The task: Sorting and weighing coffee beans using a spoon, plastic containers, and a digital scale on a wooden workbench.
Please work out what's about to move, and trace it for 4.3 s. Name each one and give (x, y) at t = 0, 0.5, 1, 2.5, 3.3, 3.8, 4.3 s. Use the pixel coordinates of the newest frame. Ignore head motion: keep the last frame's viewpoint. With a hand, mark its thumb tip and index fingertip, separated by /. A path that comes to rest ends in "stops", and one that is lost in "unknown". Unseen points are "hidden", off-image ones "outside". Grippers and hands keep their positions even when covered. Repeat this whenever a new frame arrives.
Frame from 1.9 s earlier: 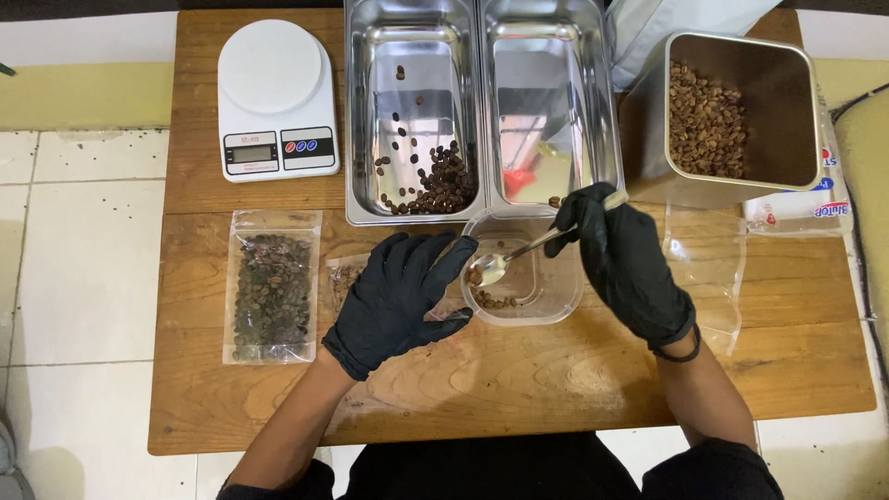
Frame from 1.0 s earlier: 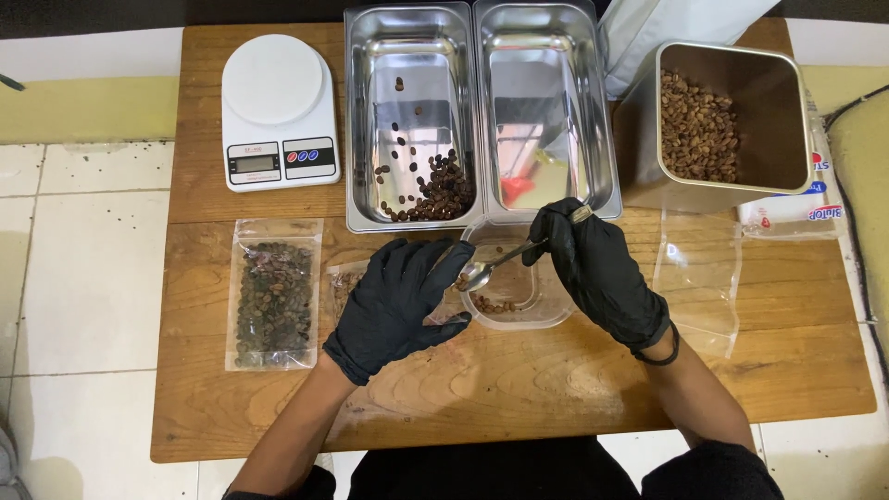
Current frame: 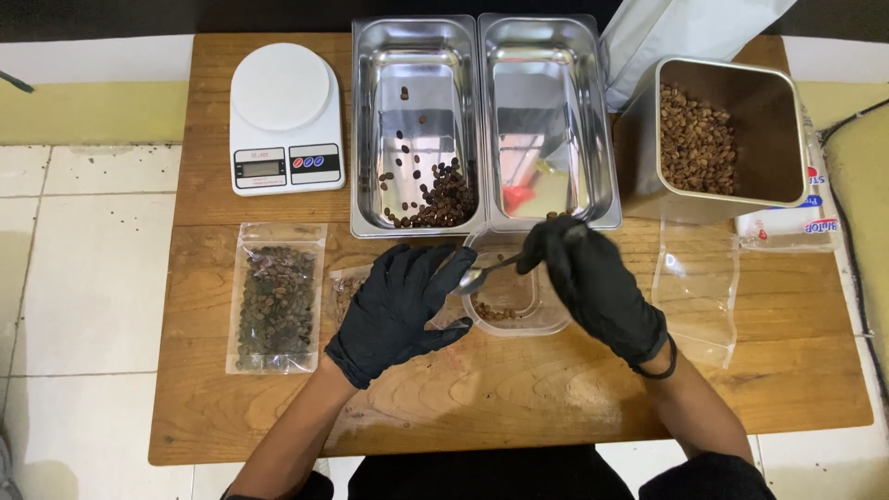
metal spoon: (500, 265) (522, 249) (504, 266) (496, 265) (502, 269) (518, 261) (507, 270)
left hand: (467, 354)/(466, 259) (474, 340)/(464, 254) (470, 341)/(468, 258) (469, 334)/(467, 253) stops
right hand: (550, 230)/(539, 237) (520, 250)/(526, 224) (510, 252)/(517, 241) (503, 245)/(511, 221) (508, 231)/(510, 234) (546, 227)/(538, 238) (505, 249)/(528, 235)

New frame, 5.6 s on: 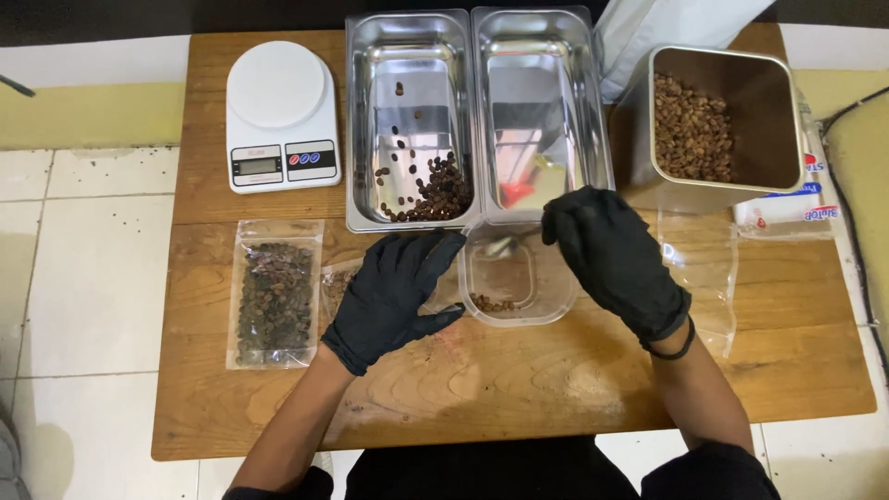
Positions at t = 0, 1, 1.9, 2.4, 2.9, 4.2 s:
metal spoon: (520, 242) (511, 259) (505, 248) (495, 254) (490, 251) (496, 285)
right hand: (546, 220)/(550, 214) (529, 233)/(531, 231) (546, 204)/(541, 228) (524, 230)/(517, 229) (527, 243)/(508, 245) (499, 269)/(508, 258)

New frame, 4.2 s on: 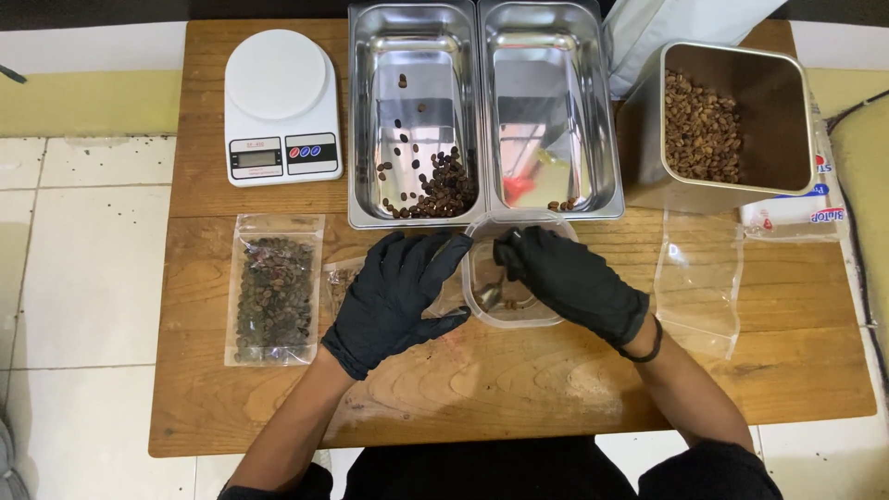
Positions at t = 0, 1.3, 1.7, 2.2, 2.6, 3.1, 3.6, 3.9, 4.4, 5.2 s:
metal spoon: (499, 283) (500, 256) (503, 255) (500, 258) (483, 264) (486, 279) (500, 274) (512, 263) (513, 258) (499, 282)
right hand: (502, 267)/(512, 256) (523, 236)/(531, 229) (518, 237)/(520, 228) (519, 242)/(518, 236) (526, 265)/(510, 266) (499, 272)/(498, 240) (506, 254)/(507, 239) (526, 225)/(521, 227) (554, 234)/(535, 240) (514, 257)/(516, 230)

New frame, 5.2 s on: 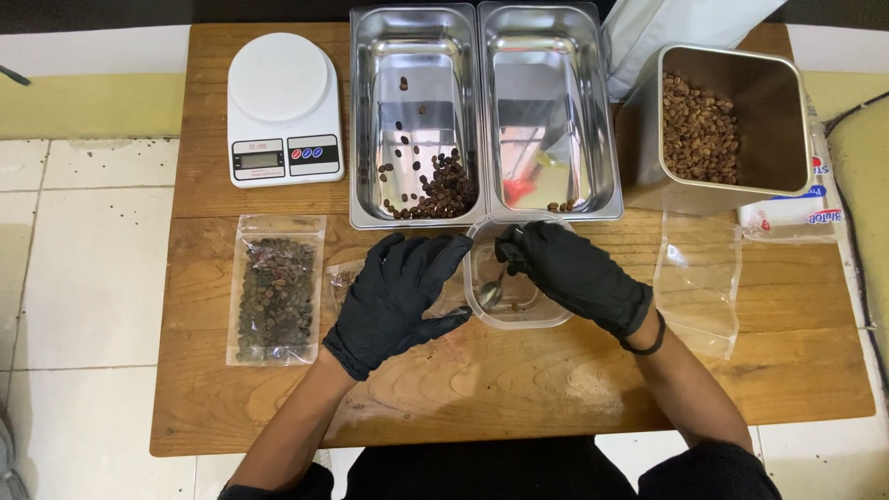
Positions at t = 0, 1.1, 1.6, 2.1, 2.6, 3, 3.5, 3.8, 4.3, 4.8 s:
metal spoon: (499, 281) (525, 257) (508, 267) (512, 245) (510, 249) (513, 265) (516, 283) (505, 266) (515, 266) (507, 260)
left hand: (469, 325)/(465, 246) (479, 331)/(463, 234) (473, 339)/(461, 243) (475, 338)/(462, 242) (477, 342)/(460, 243) (480, 320)/(461, 231) (474, 344)/(464, 250) (481, 329)/(462, 235) (475, 331)/(468, 250) (472, 337)/(465, 252)
right hand: (514, 256)/(516, 230) (535, 233)/(537, 216) (520, 225)/(520, 228) (521, 242)/(523, 227) (537, 253)/(534, 239) (506, 282)/(497, 266) (516, 270)/(533, 256) (513, 234)/(518, 241) (545, 237)/(538, 236) (511, 246)/(520, 231)

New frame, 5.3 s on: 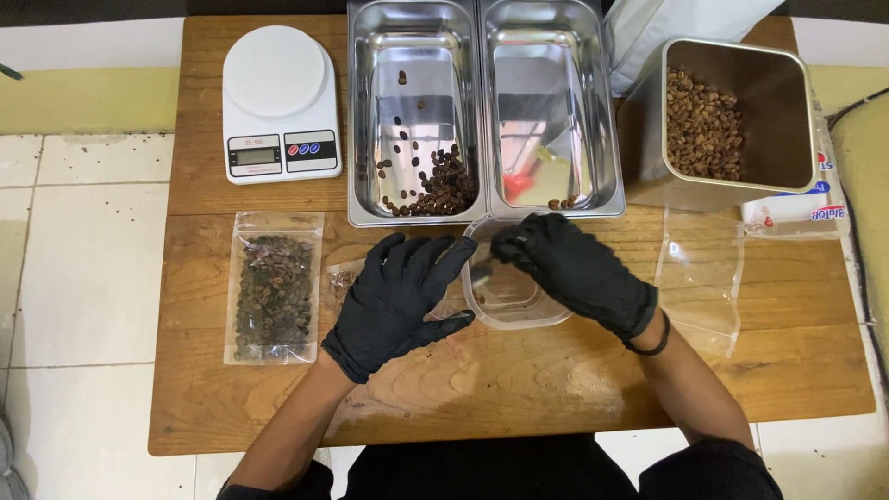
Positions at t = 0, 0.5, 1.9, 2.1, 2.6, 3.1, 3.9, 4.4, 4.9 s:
metal spoon: (488, 264) (512, 270) (482, 269) (500, 268) (499, 266) (517, 259) (494, 272) (523, 260) (530, 245)
left hand: (477, 332)/(464, 246) (484, 317)/(455, 228) (471, 323)/(469, 246) stops
right hand: (498, 259)/(501, 231) (518, 260)/(525, 230) (499, 252)/(505, 239) (509, 252)/(516, 225) (499, 245)/(505, 225) (550, 214)/(541, 223) (495, 251)/(501, 227) (542, 217)/(534, 230) (551, 216)/(558, 217)

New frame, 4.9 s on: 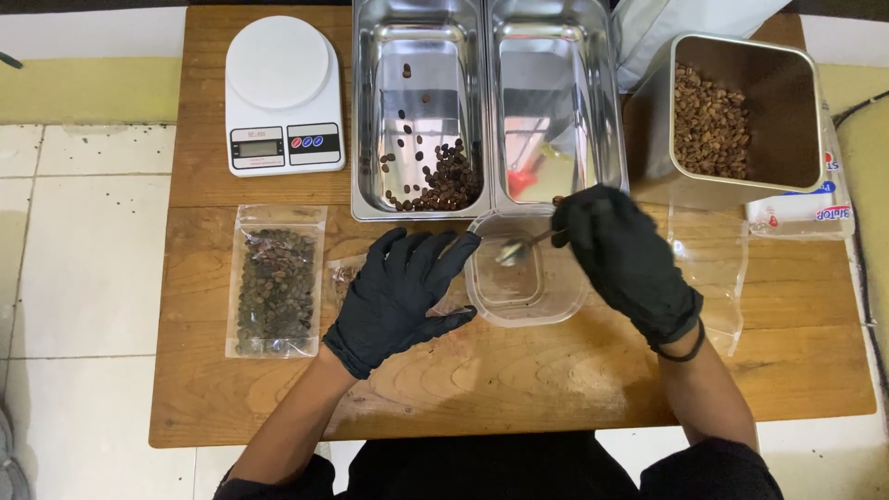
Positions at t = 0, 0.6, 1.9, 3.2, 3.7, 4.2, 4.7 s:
metal spoon: (533, 242) (504, 263) (485, 258) (551, 268) (614, 268) (605, 248) (605, 248)
clear plastic tub: (525, 268) (525, 268) (525, 268) (525, 268) (584, 273) (610, 265) (610, 265)
clear zip pouch of light brown beans: (343, 276) (341, 277) (343, 277) (396, 285) (432, 305) (445, 330) (458, 342)
left hand: (474, 319)/(472, 242) (473, 319)/(471, 241) (473, 323)/(471, 240) (479, 344)/(460, 226) (473, 267)/(426, 170) (471, 271)/(441, 201) (477, 294)/(452, 239)
right hand: (555, 212)/(563, 213) (509, 230)/(515, 236) (511, 260)/(505, 242) (560, 252)/(564, 237) (623, 233)/(633, 217) (509, 346)/(515, 286) (477, 291)/(470, 275)

